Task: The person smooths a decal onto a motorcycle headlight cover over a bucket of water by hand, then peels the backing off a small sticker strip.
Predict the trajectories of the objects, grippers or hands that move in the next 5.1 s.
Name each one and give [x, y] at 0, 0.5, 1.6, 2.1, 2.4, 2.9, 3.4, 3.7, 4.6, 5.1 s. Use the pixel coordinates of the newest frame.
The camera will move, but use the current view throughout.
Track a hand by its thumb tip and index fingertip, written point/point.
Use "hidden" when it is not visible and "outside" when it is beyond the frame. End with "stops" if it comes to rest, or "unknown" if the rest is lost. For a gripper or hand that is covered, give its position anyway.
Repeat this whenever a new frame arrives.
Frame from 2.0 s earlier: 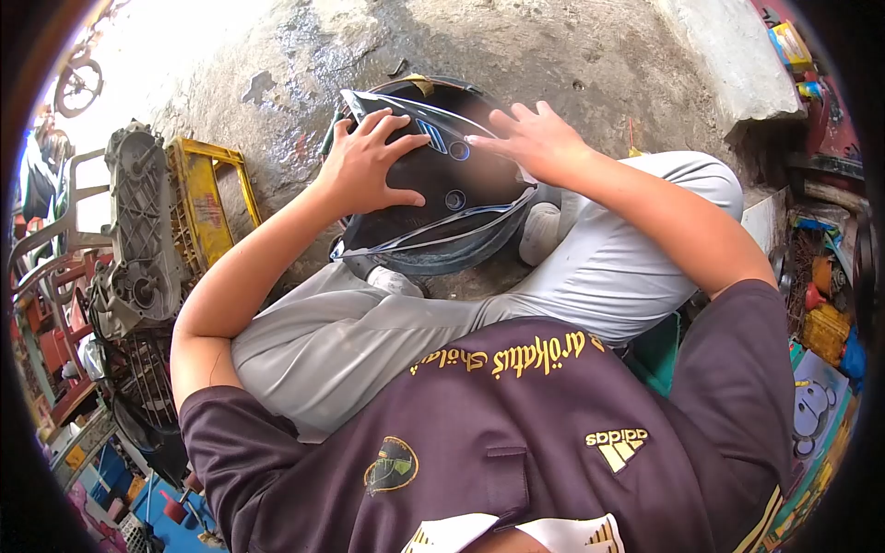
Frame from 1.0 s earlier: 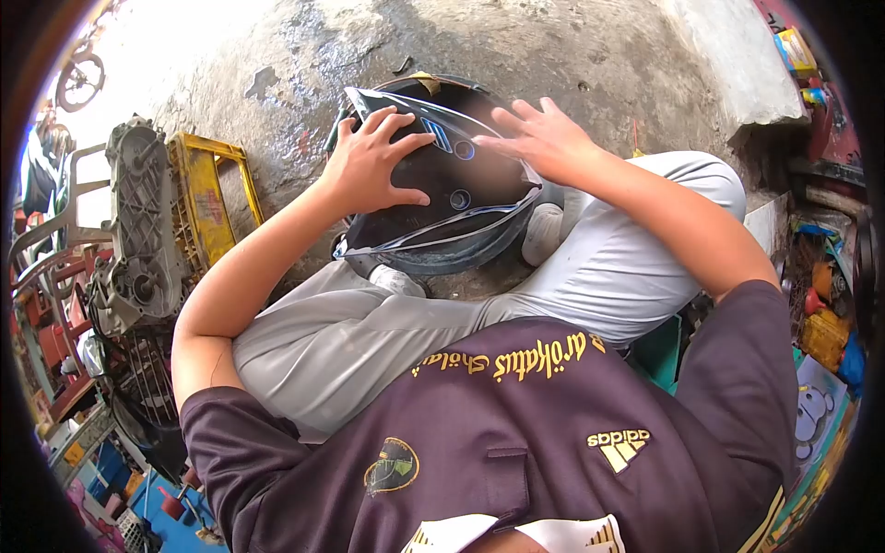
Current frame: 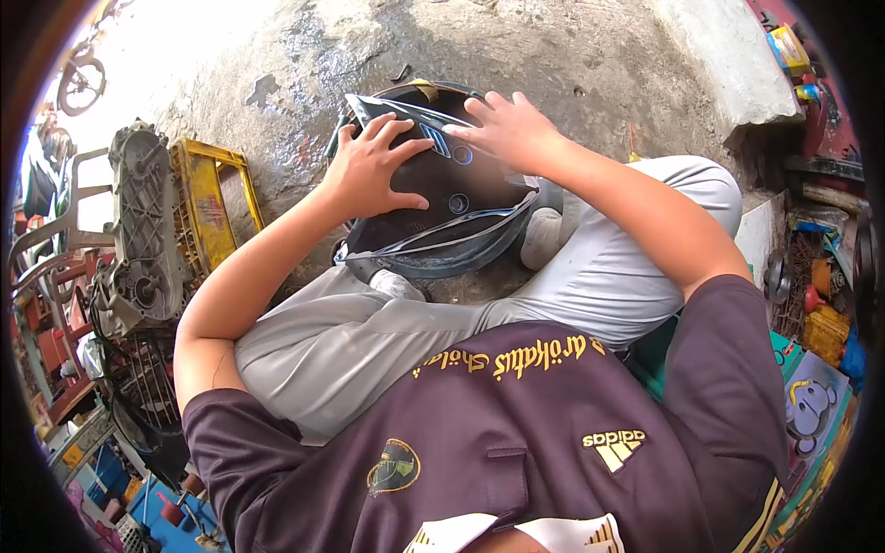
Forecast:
right hand: [501, 149]/[455, 129] [479, 137]/[440, 128] [478, 139]/[435, 123] [511, 151]/[460, 135] [532, 156]/[484, 147] [445, 121]/[410, 110] [526, 155]/[480, 145] [430, 114]/[396, 106] [538, 170]/[501, 161] [517, 168]/[516, 164]

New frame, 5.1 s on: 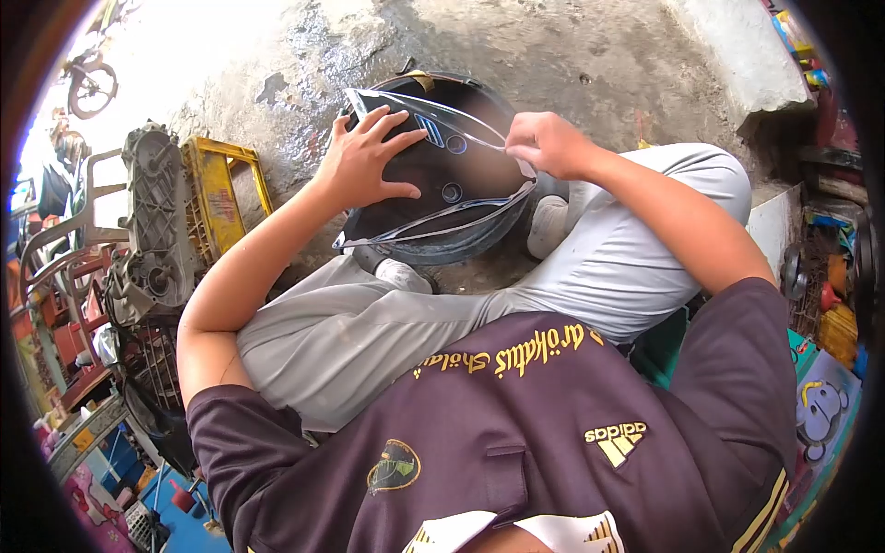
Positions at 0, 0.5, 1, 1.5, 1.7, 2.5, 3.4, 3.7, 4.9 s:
small dark sticker strip: hidden [474, 47] [362, 59] [359, 36] [368, 46] [373, 59] [379, 78] stops
left hand: [413, 193]/[423, 132] [407, 130]/[396, 82] [349, 97]/[341, 97] [344, 63]/[328, 63] [342, 71]/[322, 62] [359, 76]/[337, 60] [363, 105]/[358, 88] stops
right hand: [511, 153]/[511, 149] [488, 51]/[485, 58] [380, 45]/[375, 52] [380, 39]/[375, 36] [392, 37]/[387, 42] [394, 56]/[396, 65] [396, 78]/[389, 66] [395, 78]/[387, 63] [402, 79]/[395, 73]

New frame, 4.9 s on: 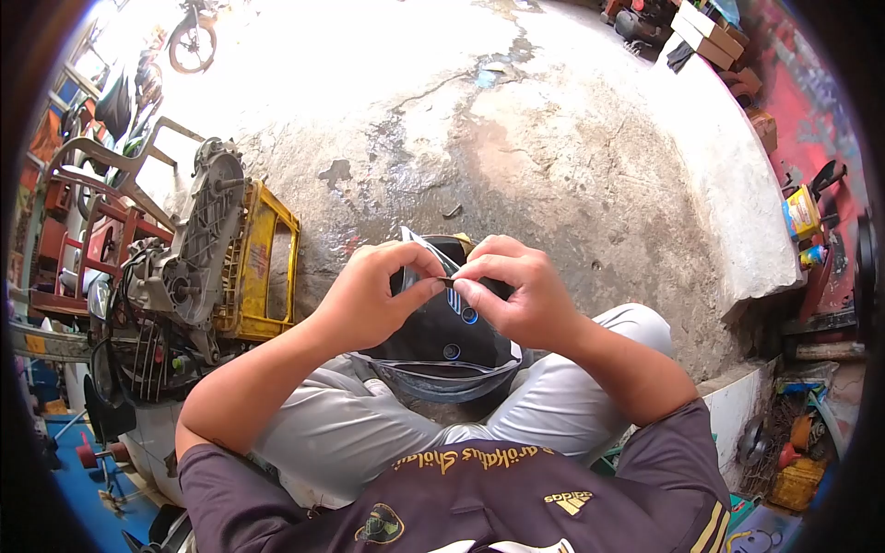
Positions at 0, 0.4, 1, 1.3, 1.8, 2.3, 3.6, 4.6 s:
small dark sticker strip: [447, 279] [447, 282] [448, 278] [448, 279] [448, 274] [452, 272] [450, 283] [456, 295]
right hand: [465, 288]/[462, 281] [463, 288]/[464, 282] [461, 287]/[461, 277] [462, 289]/[458, 279] [459, 284]/[454, 276] [460, 287]/[459, 276] [461, 288]/[457, 267] [465, 300]/[455, 259]

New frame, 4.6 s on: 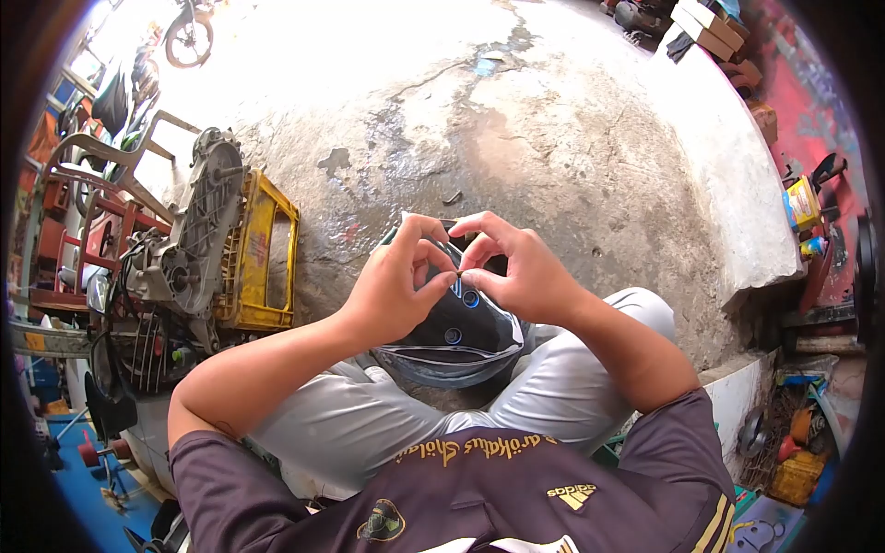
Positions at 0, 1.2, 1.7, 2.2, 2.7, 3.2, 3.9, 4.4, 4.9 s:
small dark sticker strip: [458, 274] [449, 266] [450, 272] [447, 265] stops
left hand: [447, 280]/[435, 242] [437, 274]/[434, 233] [437, 276]/[433, 228] [435, 272]/[436, 232] [433, 272]/[431, 224] [441, 267]/[434, 230] [435, 259]/[423, 218] [435, 263]/[422, 214] [437, 266]/[433, 227]
right hand: [468, 279]/[457, 238] [459, 270]/[453, 246] [459, 276]/[462, 270] [456, 276]/[455, 266] [456, 273]/[460, 266] [457, 270]/[456, 259] [458, 265]/[460, 256] [457, 268]/[462, 260] [455, 274]/[457, 265]

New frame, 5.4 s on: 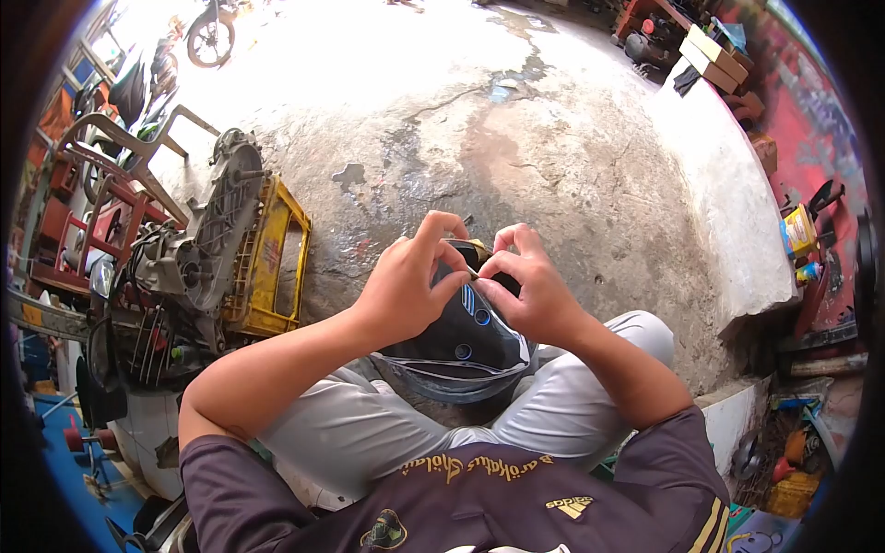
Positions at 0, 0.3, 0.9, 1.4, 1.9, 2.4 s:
small dark sticker strip: [473, 275] [471, 274] [471, 280] [471, 284] [468, 290] [467, 293]
left hand: [462, 279]/[456, 234] [460, 277]/[454, 232] [459, 288]/[463, 237] [458, 290]/[465, 246] [454, 295]/[456, 243] [452, 297]/[462, 246]

